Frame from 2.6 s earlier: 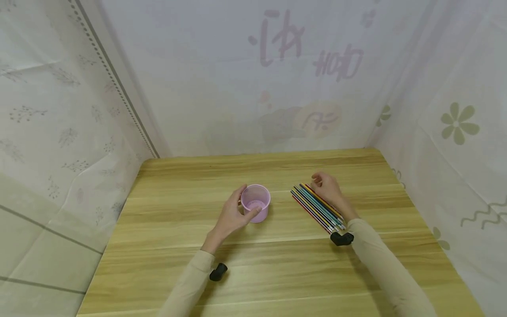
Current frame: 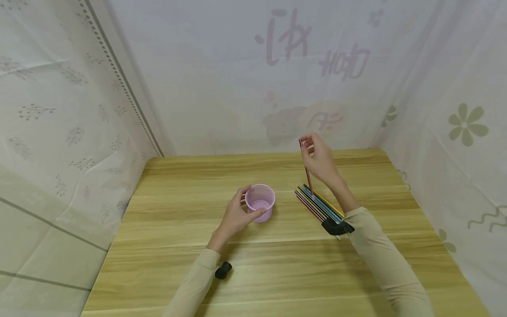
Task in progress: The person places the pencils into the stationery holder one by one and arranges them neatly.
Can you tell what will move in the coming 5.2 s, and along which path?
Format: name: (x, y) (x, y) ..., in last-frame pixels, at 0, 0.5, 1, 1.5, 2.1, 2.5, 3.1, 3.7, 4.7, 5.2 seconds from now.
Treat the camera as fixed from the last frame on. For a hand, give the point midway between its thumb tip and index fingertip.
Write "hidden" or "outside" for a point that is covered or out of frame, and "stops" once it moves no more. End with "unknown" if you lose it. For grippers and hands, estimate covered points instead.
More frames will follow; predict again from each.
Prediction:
red pencil: (307, 167) (295, 149) (276, 154) (264, 172) (260, 189) stops
yellow pencil: (330, 205) (330, 205) (330, 205) (330, 205) (330, 205) (330, 205) (330, 205) (330, 205) (312, 188) (311, 186)
right hand: (297, 143) (293, 122) (278, 128) (263, 148) (254, 169) (264, 168) (293, 160) (307, 175) (308, 186) (308, 187)

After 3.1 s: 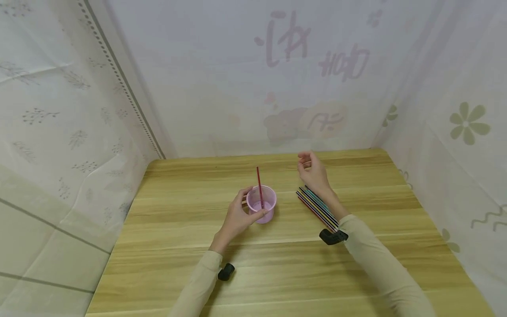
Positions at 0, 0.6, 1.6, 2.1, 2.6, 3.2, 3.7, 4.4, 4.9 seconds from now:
yellow pencil: (328, 203) (328, 203) (313, 188) (312, 186) (309, 178) (302, 183) (282, 167) (268, 180) (265, 188)
right hand: (293, 161) (308, 176) (309, 187) (309, 188) (303, 176) (290, 156) (281, 142) (263, 157) (259, 170)

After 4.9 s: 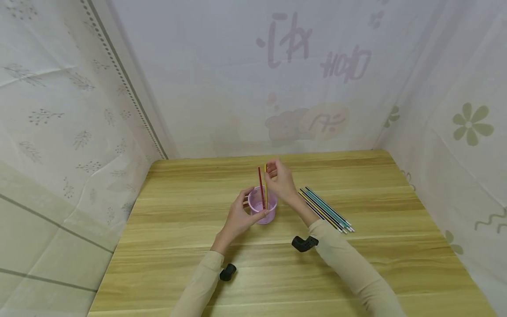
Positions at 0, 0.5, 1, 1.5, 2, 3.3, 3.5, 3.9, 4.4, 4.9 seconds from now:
dark blue pencil: (328, 206) (328, 206) (328, 206) (328, 206) (328, 206) (313, 186) (312, 183) (305, 172) (299, 173) (279, 165)
right hand: (261, 170) (269, 169) (290, 165) (303, 172) (310, 182) (310, 188) (307, 183) (299, 169) (288, 151) (273, 140)

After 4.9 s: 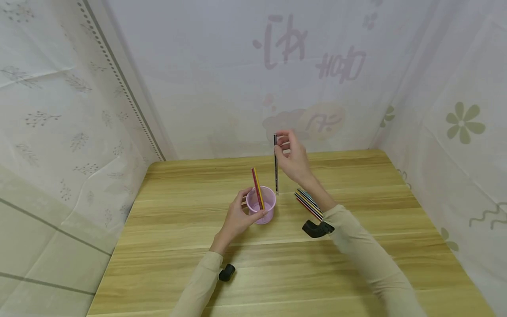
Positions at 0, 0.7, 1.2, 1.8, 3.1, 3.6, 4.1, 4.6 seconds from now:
dark blue pencil: (276, 165) (258, 182) (256, 189) stops
teal pencil: hidden (326, 209) (326, 209) (326, 209) (326, 209) (310, 194) (311, 193) (308, 182)
right hand: (270, 140) (252, 159) (248, 172) (263, 170) (304, 181) (307, 193) (309, 193) (303, 181)

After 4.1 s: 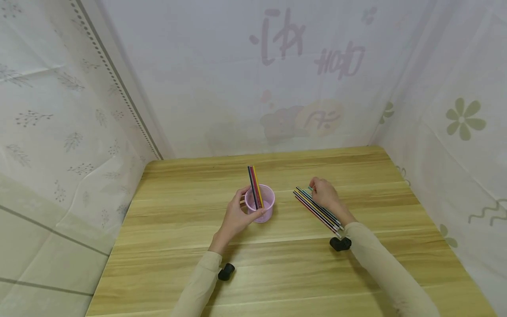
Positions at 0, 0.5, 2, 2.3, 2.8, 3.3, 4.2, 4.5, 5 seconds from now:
teal pencil: (311, 190) (307, 179) (268, 168) (265, 175) (262, 185) stops
right hand: (308, 190) (303, 178) (262, 142) (258, 151) (253, 164) (257, 170) (288, 174) (295, 178) (301, 185)

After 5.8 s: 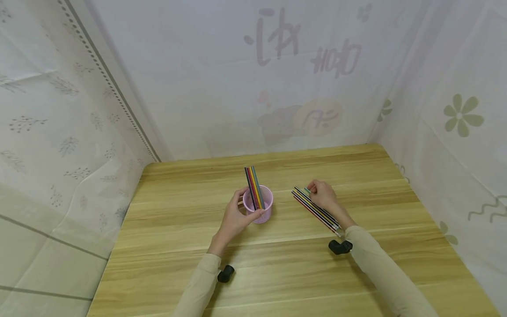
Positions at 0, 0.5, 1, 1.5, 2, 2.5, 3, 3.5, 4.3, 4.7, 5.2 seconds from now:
teal pencil: (308, 190) (303, 180) (288, 161) (277, 163) (263, 167) (262, 180) (260, 185) stops
right hand: (306, 193) (297, 179) (281, 156) (269, 140) (256, 144) (254, 158) (251, 166) (254, 171) (279, 169) (292, 173) (300, 185)

